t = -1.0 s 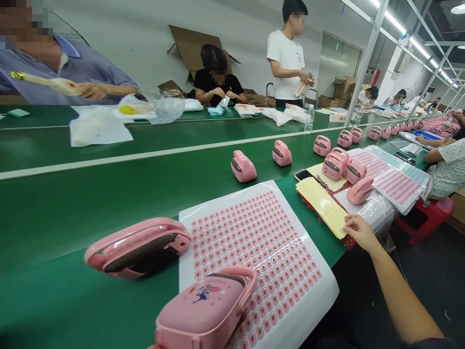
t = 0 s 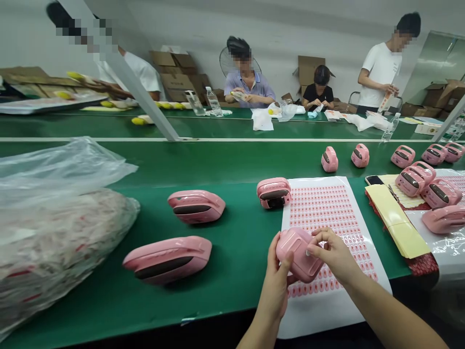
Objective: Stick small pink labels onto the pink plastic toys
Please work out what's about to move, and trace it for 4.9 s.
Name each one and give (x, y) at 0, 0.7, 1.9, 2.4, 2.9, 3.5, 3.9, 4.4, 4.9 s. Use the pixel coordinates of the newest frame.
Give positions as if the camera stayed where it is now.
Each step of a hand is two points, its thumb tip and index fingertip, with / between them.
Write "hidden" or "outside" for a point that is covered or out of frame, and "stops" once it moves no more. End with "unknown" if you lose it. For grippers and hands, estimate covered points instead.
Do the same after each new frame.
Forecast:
pink plastic toy with handle: (299, 254) (298, 256) (356, 207) (358, 216) (358, 216) (358, 216) (358, 216) (355, 215) (326, 279)
left hand: (290, 244)/(282, 233) (280, 243)/(287, 236) (330, 293)/(330, 260) (323, 294)/(328, 273) (331, 288)/(341, 275) (335, 284)/(343, 267) (335, 284)/(344, 268) (327, 286)/(333, 255) (309, 299)/(325, 253)
right hand: (303, 248)/(308, 250) (318, 237)/(316, 232) (365, 204)/(367, 188) (370, 221)/(379, 202) (370, 281)/(365, 261) (357, 292)/(350, 259) (356, 283)/(354, 252) (363, 206)/(370, 184) (356, 255)/(357, 230)

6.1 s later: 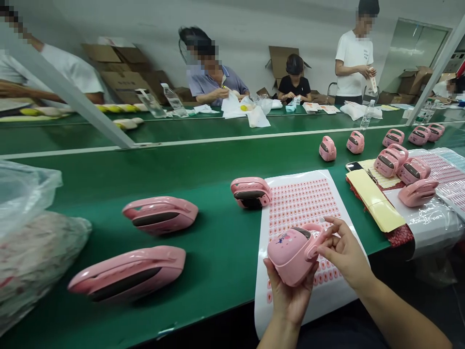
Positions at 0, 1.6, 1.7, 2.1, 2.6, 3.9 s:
pink plastic toy with handle: (294, 254) (292, 259) (294, 260) (287, 253) (296, 254) (297, 279)
left hand: (272, 261)/(296, 243) (268, 262)/(291, 244) (268, 265)/(288, 245) (262, 268)/(270, 235) (292, 278)/(274, 238) (306, 301)/(289, 254)
right hand: (315, 250)/(323, 221) (305, 246)/(318, 210) (321, 246)/(326, 216) (357, 266)/(352, 249) (355, 249)/(359, 230) (312, 268)/(297, 246)

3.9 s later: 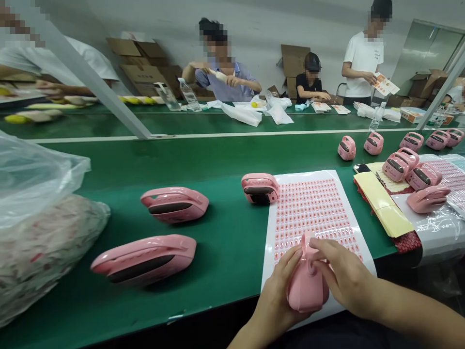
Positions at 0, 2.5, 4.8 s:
pink plastic toy with handle: (307, 276) (324, 150) (324, 150)
pink plastic toy with handle: (145, 260) hidden (279, 222)
right hand: (321, 267)/(310, 244) (362, 226)/(367, 207) (394, 240)/(389, 225)

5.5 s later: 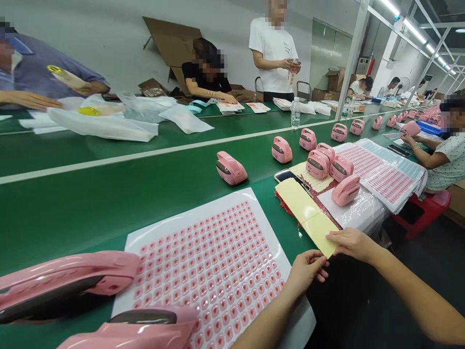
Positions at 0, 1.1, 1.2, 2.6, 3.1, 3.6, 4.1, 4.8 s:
pink plastic toy with handle: (134, 332) hidden hidden hidden hidden (184, 302) (229, 300) (210, 336)
blank yellow backing strip: (308, 215) (361, 233) (384, 232) (342, 210) stops
left hand: (330, 257)/(328, 261) (323, 237)/(313, 253) (323, 236)/(308, 253) (310, 238)/(310, 217) unknown
right hand: (330, 253)/(323, 239) (409, 266)/(402, 253) (431, 267)/(430, 254) (337, 225)/(335, 223) (332, 226)/(333, 227) (341, 231)/(337, 224) (210, 270)/(234, 223) (194, 315)/(231, 244)

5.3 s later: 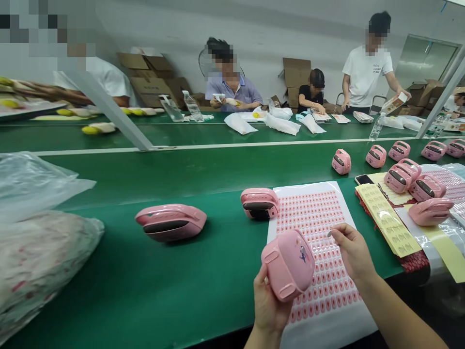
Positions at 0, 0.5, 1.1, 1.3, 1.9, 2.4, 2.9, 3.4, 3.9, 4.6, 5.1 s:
pink plastic toy with handle: (288, 264) (300, 263) (298, 265) (298, 265) (297, 264) (285, 263) (282, 264) (303, 268) (301, 268) (299, 273) (289, 262)
left hand: (265, 258)/(281, 245) (286, 256)/(282, 240) (285, 257)/(279, 242) (285, 258)/(280, 242) (306, 263)/(286, 242) (265, 258)/(272, 244) (259, 270)/(275, 244) (279, 270)/(301, 246) (278, 268)/(299, 245) (279, 278)/(292, 253) (266, 269)/(276, 244)
right hand: (330, 230)/(332, 234) (304, 259)/(309, 259) (303, 258)/(306, 258) (304, 256)/(306, 259) (302, 255)/(303, 260) (364, 289)/(356, 273) (360, 284)/(364, 261) (324, 269)/(338, 247) (320, 268)/(328, 243) (342, 260)/(345, 234) (360, 296)/(353, 277)

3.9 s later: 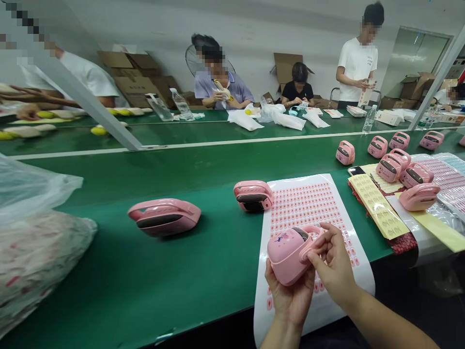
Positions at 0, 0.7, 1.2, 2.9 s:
pink plastic toy with handle: (294, 254) (291, 258) (282, 251) (307, 273)
left hand: (270, 255)/(291, 234) (271, 263)/(283, 240) (259, 257)/(270, 234) (311, 304)/(307, 256)
right hand: (309, 251)/(317, 228) (332, 245)/(335, 221) (351, 278)/(344, 261) (317, 264)/(311, 243)

